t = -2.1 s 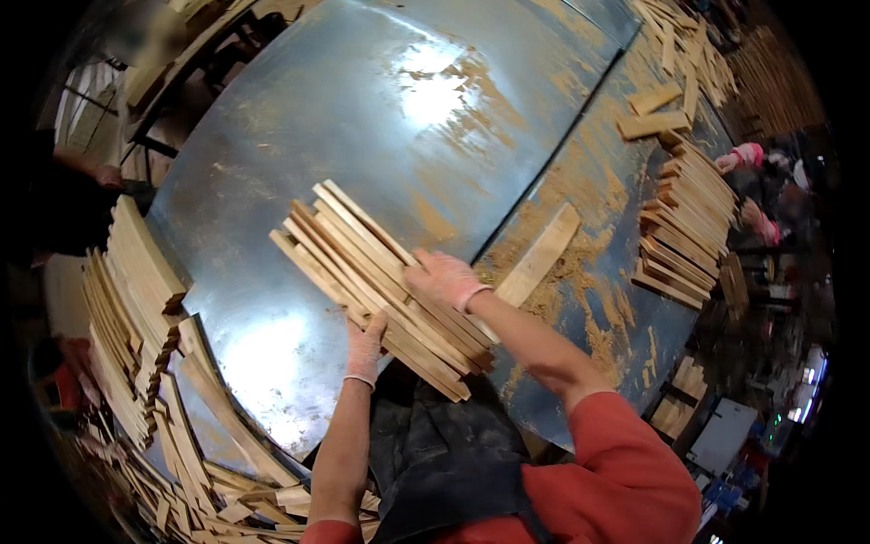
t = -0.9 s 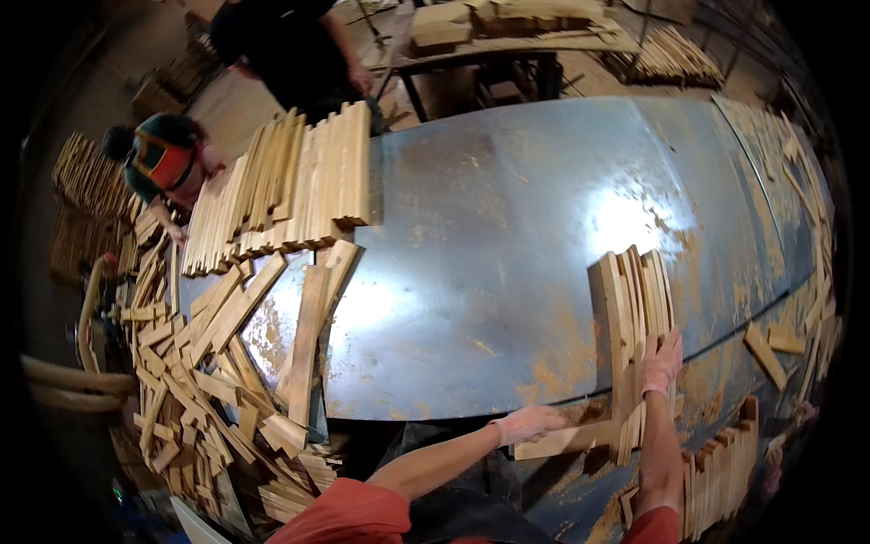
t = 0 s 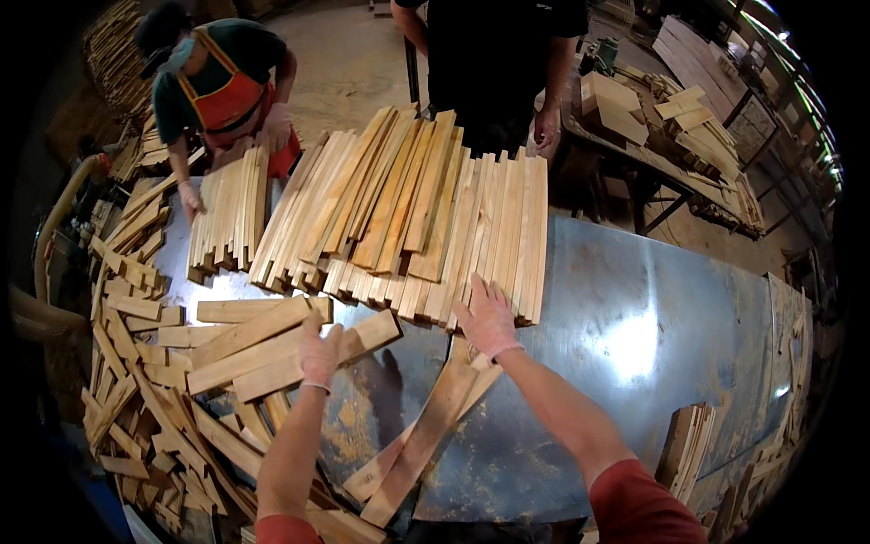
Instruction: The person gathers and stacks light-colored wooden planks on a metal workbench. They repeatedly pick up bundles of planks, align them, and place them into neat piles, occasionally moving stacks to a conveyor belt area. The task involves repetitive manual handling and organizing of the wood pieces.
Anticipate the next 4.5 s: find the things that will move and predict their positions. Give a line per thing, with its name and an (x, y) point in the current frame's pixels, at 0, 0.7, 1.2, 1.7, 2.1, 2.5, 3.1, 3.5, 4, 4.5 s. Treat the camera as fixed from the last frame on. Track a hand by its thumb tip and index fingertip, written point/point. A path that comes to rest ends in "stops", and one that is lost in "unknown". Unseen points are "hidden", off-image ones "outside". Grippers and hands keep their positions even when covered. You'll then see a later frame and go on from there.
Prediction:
small bundle of pale planks: (374, 184) (375, 184) (380, 182) (372, 232) (379, 241) (403, 256) (457, 285) (456, 289) (625, 363) (625, 363)
few orange-tinted planks: (430, 190) (406, 187) (409, 185) (400, 231) (407, 243) (430, 252) (491, 289) (505, 308) (531, 402) (536, 487)
left hand: (339, 328)/(322, 316) (323, 261)/(312, 226) (343, 265)/(345, 245) (372, 331)/(349, 298) (370, 293)/(350, 276) (412, 316)/(395, 284) (463, 367)/(436, 322) (439, 366)/(420, 340) (550, 420)/(518, 386) (519, 498)/(521, 477)
right hand: (458, 305)/(480, 276) (371, 243)/(403, 206) (376, 263)/(407, 228) (393, 333)/(416, 287) (393, 293)/(416, 276) (432, 305)/(448, 285) (471, 356)/(487, 328) (506, 364)/(492, 351) (532, 497)/(529, 467) (559, 525)/(543, 500)

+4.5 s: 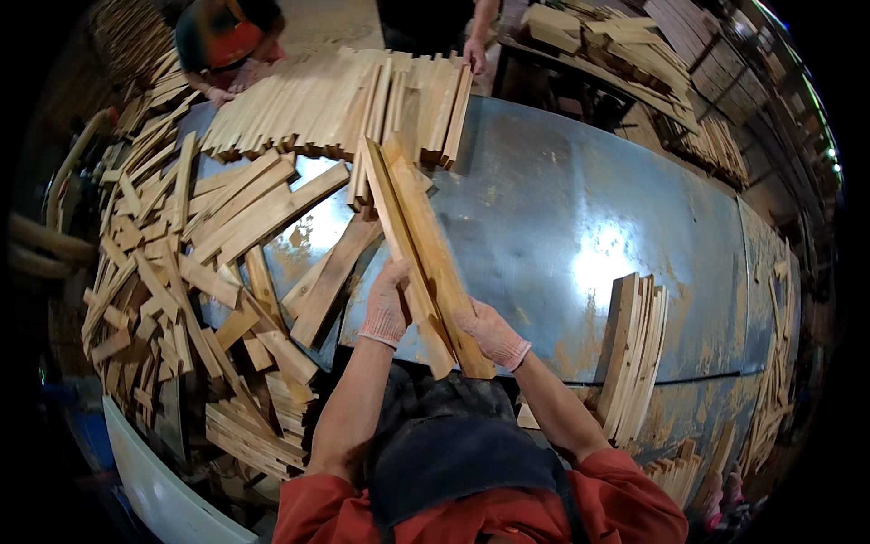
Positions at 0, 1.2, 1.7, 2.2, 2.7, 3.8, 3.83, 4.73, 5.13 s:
small bundle of pale planks: (374, 120) (374, 120) (374, 120) (374, 120) (374, 120) (537, 160) (537, 160) (537, 164) (537, 272)
few orange-tinted planks: (424, 258) (210, 428) (233, 448) (235, 454) hidden hidden hidden hidden hidden
left hand: (404, 259)/(412, 250) (239, 444)/(241, 432) (250, 455)/(247, 457) (242, 450)/(240, 460) (314, 390)/(317, 381) (533, 237)/(519, 212) (533, 237)/(520, 212) (507, 268)/(494, 251) (421, 318)/(412, 309)
right hand: (453, 312)/(445, 297) (277, 466)/(257, 422) (284, 487)/(273, 460) (321, 449)/(326, 425) (380, 391)/(392, 370) (540, 220)/(542, 221) (540, 219)/(541, 220) (517, 176)/(547, 160) (528, 287)/(563, 266)

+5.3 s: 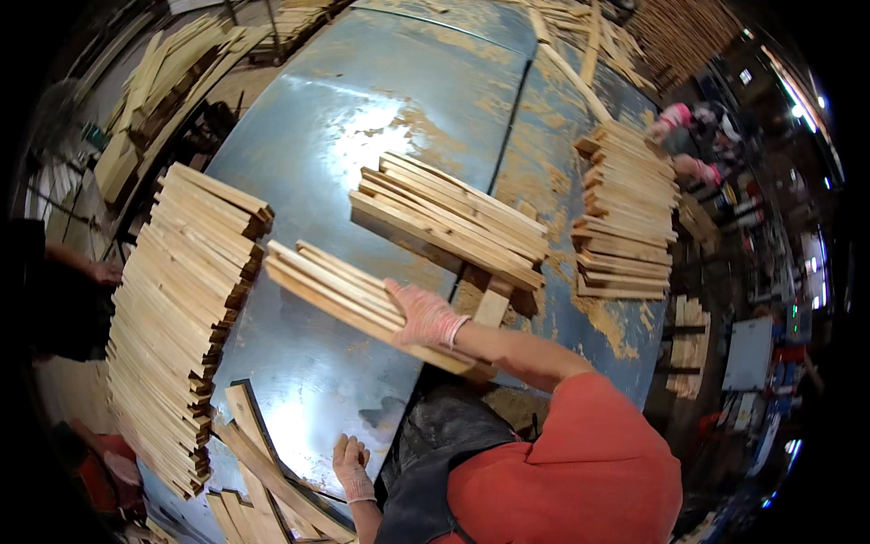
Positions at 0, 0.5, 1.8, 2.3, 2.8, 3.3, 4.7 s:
bundle of light wooden planks: (451, 220) (451, 220) (472, 216) (469, 210) (464, 209) (426, 207) (328, 218)
small bundle of pale planks: (370, 306) (442, 271) (444, 264) (441, 260) (436, 255) (405, 250) (379, 254)
wide batch of pale planks: (201, 231) (201, 231) (201, 231) (201, 231) (201, 231) (201, 231) (192, 248)
left hand: (353, 440)/(344, 434) (385, 465)/(375, 457) (434, 279)/(431, 287) (436, 271)/(442, 288) (442, 264)/(453, 281) (451, 255)/(455, 282) (232, 340)/(235, 352)
right hand: (395, 337)/(390, 280) (451, 289)/(446, 255) (528, 283)/(541, 277) (542, 245)/(551, 248) (476, 201)/(489, 196) (476, 193)/(488, 185) (258, 211)/(266, 207)

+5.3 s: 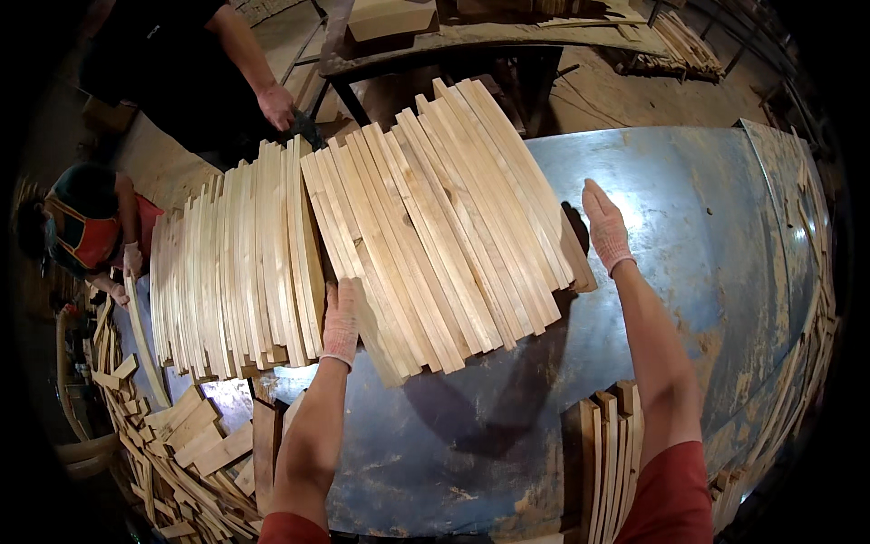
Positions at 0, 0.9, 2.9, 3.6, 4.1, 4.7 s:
wide batch of pale planks: (449, 228) (458, 328) hidden hidden hidden hidden
narrow batch of pale planks: (364, 258) (369, 342) hidden hidden hidden hidden
left hand: (343, 280)/(339, 283) (363, 371)/(358, 337) unknown
right hand: (584, 195)/(584, 186) (571, 335)/(565, 307) unknown

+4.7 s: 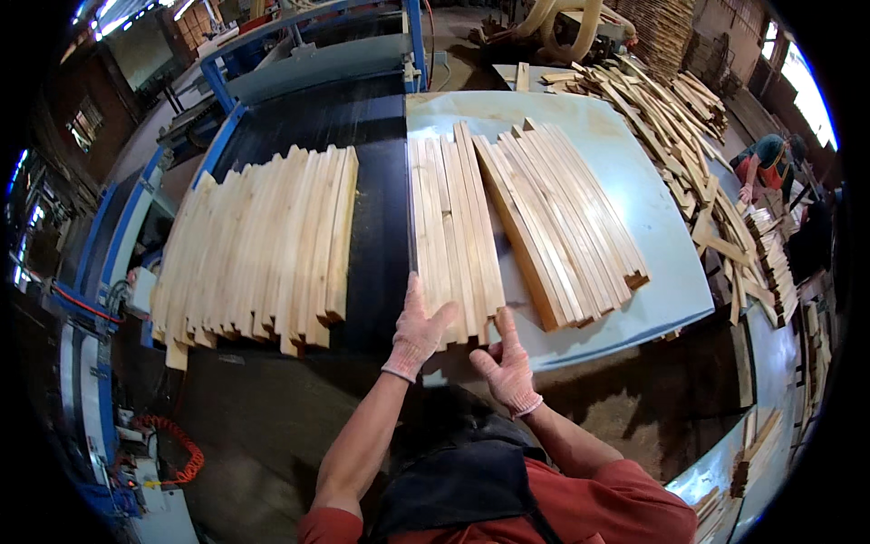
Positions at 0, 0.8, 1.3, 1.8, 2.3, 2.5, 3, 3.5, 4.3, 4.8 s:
wide batch of pale planks: (560, 220) (560, 220) (560, 220) (560, 220) (560, 220) (560, 220) (556, 215) (557, 219) (535, 236) (515, 230)
narrow batch of pale planks: (453, 234) (371, 227) (362, 236) stops
thin bunch of pale planks: (480, 224) (389, 198) (379, 208) (392, 217) (419, 221) (430, 202) (467, 213) (505, 201) (492, 233) (456, 220)
left hand: (455, 309)/(412, 277) (385, 363)/(372, 314) (228, 340)/(231, 322) (151, 301)/(127, 292) (148, 297)/(131, 285) (155, 297)/(149, 285) (286, 378)/(307, 359) (393, 337)/(408, 314) (472, 313)/(454, 270) (478, 280)/(447, 250)
right hand: (474, 358)/(507, 311) (391, 243)/(418, 237) (410, 238)/(418, 239) (448, 240)/(456, 211) (468, 278)/(489, 254) (485, 265)/(504, 243) (516, 290)/(538, 259) (516, 274)/(545, 243) (597, 196)/(602, 210) (575, 217)/(585, 236)

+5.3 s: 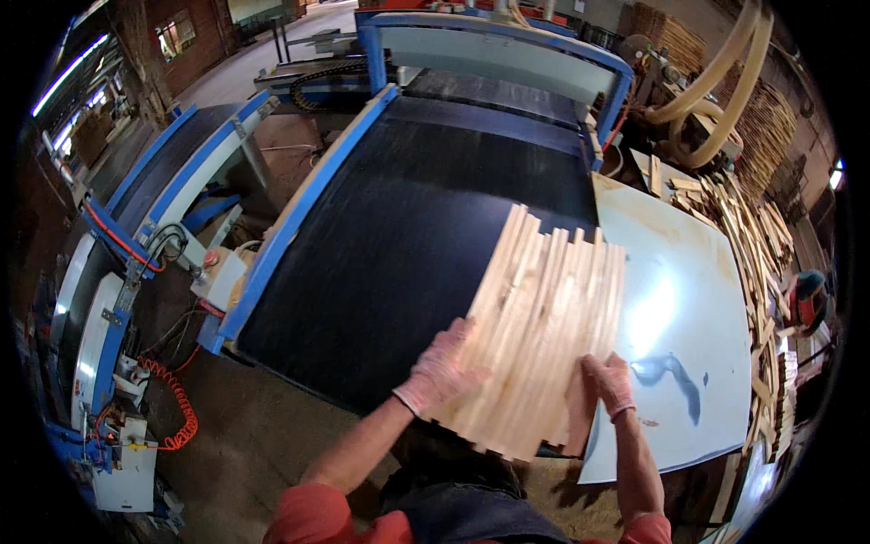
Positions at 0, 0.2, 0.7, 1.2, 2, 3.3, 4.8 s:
wide batch of pale planks: (533, 333) (432, 303) (323, 265) (336, 281) hidden hidden hidden
thin bunch of pale planks: (487, 320) (368, 287) (272, 249) (289, 269) hidden hidden hidden
left hand: (487, 373)/(471, 318) (386, 332)/(368, 284) (319, 284)/(292, 257) (378, 361)/(388, 347) (520, 486)/(508, 485) outside outside
right hand: (593, 359)/(596, 360) (494, 331)/(504, 321) (386, 294)/(394, 285) (427, 476)/(431, 455) outside outside unknown

